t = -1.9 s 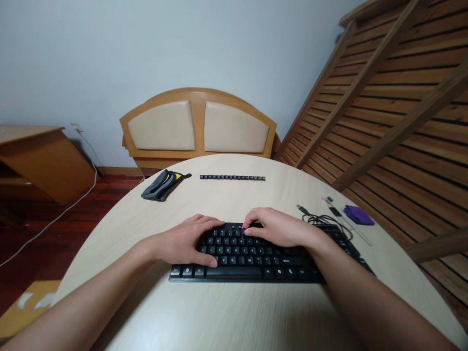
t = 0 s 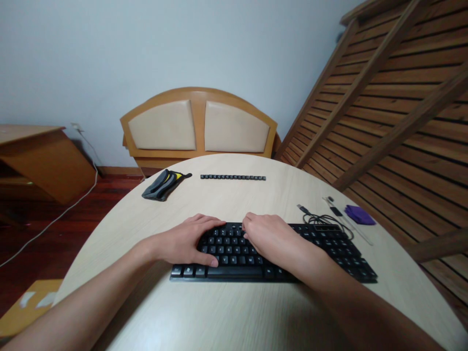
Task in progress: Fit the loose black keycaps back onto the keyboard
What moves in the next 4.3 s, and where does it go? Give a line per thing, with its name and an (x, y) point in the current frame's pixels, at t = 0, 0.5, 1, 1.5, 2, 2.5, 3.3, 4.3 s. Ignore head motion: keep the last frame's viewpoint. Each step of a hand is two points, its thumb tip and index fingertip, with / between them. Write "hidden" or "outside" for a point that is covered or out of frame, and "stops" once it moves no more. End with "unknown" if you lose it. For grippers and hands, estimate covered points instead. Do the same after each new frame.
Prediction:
black keyboard: (267, 253) (267, 254) (267, 254) (260, 253) (251, 253) (247, 251) (219, 246) (221, 246)
left hand: (218, 268)/(230, 225) (218, 268)/(229, 225) (217, 268)/(229, 225) (210, 266)/(222, 223) (215, 256)/(222, 219) (224, 281)/(248, 245) (236, 276)/(247, 237) (237, 275)/(248, 237)
right hand: (246, 232)/(248, 232) (246, 232)/(249, 233) (246, 233)/(246, 233) (265, 219)/(259, 219) (286, 227)/(281, 226) (279, 227)/(276, 226) (265, 218)/(260, 221) (267, 184)/(265, 182)

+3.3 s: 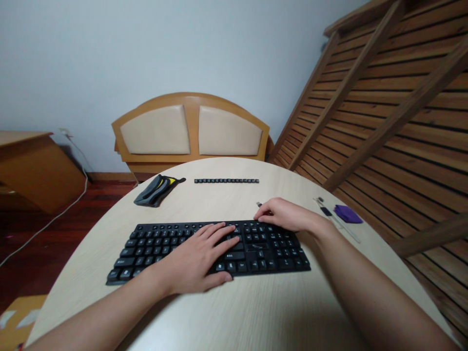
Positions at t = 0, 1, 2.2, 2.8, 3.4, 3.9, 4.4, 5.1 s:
black keycap: (257, 181) (259, 183) (259, 218) (259, 219) (259, 222) stops
right hand: (258, 220)/(254, 223) (260, 187)/(259, 184) (260, 221)/(257, 224) (260, 220)/(257, 223) (260, 221)/(258, 221) (260, 221)/(259, 222) (260, 221)/(258, 221) (260, 223)/(257, 224)

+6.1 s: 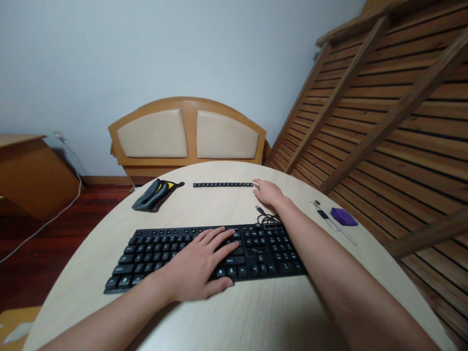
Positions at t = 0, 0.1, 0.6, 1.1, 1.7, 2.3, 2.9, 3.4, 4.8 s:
black keycap: (252, 184) (252, 184) (259, 198) (254, 217) (252, 223) (252, 225) stops
right hand: (254, 190)/(254, 181) (252, 190)/(252, 182) (260, 200)/(259, 198) (254, 218)/(252, 219) (253, 225)/(250, 227) stops

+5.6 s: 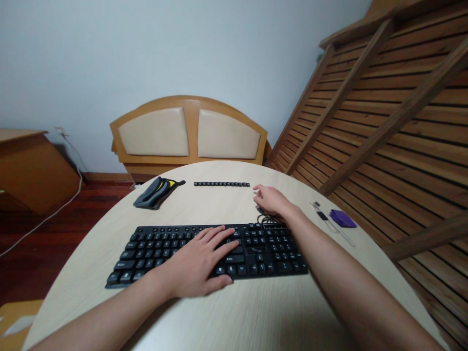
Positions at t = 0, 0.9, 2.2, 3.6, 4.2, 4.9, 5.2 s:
black keycap: (248, 184) (258, 200) (246, 222) (246, 227) stops
right hand: (255, 197)/(253, 190) (260, 201)/(259, 200) (247, 225)/(244, 227) stops

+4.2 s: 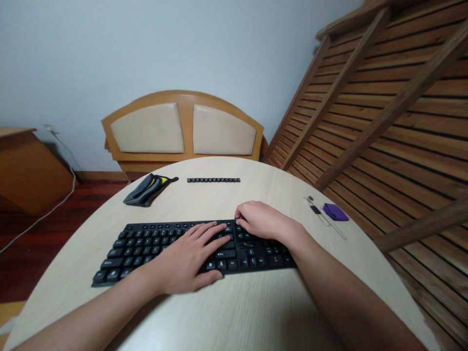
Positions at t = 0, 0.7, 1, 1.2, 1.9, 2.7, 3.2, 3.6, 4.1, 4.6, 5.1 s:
black keyboard: (203, 249) (204, 248) (203, 248) (203, 248) (209, 249) (254, 236) stops
black keycap: (238, 180) (238, 180) (238, 180) (238, 180) (238, 180) (238, 180) (238, 180) (238, 180) (236, 182) (235, 185) (233, 198)
left hand: (220, 276)/(232, 240) (221, 276)/(232, 239) (220, 276)/(232, 240) (220, 276)/(232, 239) (225, 277)/(234, 238) (227, 266)/(233, 236) (227, 198)/(228, 196) (238, 188)/(242, 183) (245, 192)/(244, 187) (239, 188)/(240, 181) (232, 200)/(236, 199)
right hand: (240, 219)/(237, 222) (240, 219)/(237, 221) (240, 220)/(237, 221) (239, 220)/(237, 220) (244, 221)/(240, 221) (240, 238)/(239, 218) (241, 241)/(239, 222) (240, 246)/(236, 230) (240, 249)/(235, 231) (240, 248)/(234, 231) (252, 233)/(252, 215)

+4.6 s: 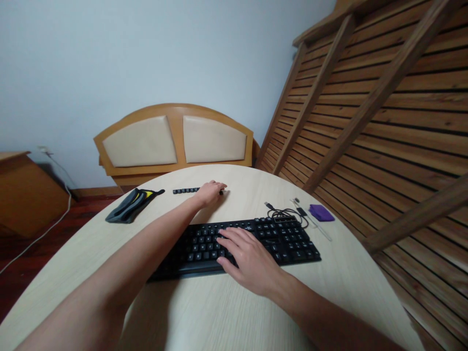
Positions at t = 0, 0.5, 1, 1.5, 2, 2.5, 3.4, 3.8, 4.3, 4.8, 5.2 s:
black keyboard: (234, 248) (234, 248) (221, 257) (218, 258) (218, 258) (220, 258) (185, 285) stops
black keycap: (222, 192) (219, 206) (219, 234) (224, 240) (226, 240) (222, 234) (211, 245) stops
left hand: (225, 195)/(227, 188) (218, 208)/(222, 206) (219, 239)/(225, 232) (226, 246)/(224, 238) (228, 246)/(231, 239) (221, 236)/(227, 233) (211, 244)/(216, 244) (210, 247)/(216, 245) (208, 249)/(213, 250) (207, 250)/(215, 256) (210, 251)/(216, 250)
right hand: (219, 259)/(215, 241) (232, 242)/(234, 222) (230, 242)/(231, 230) (229, 242)/(225, 239) (229, 246)/(226, 238) (235, 241)/(238, 229) (225, 272)/(218, 243) stops

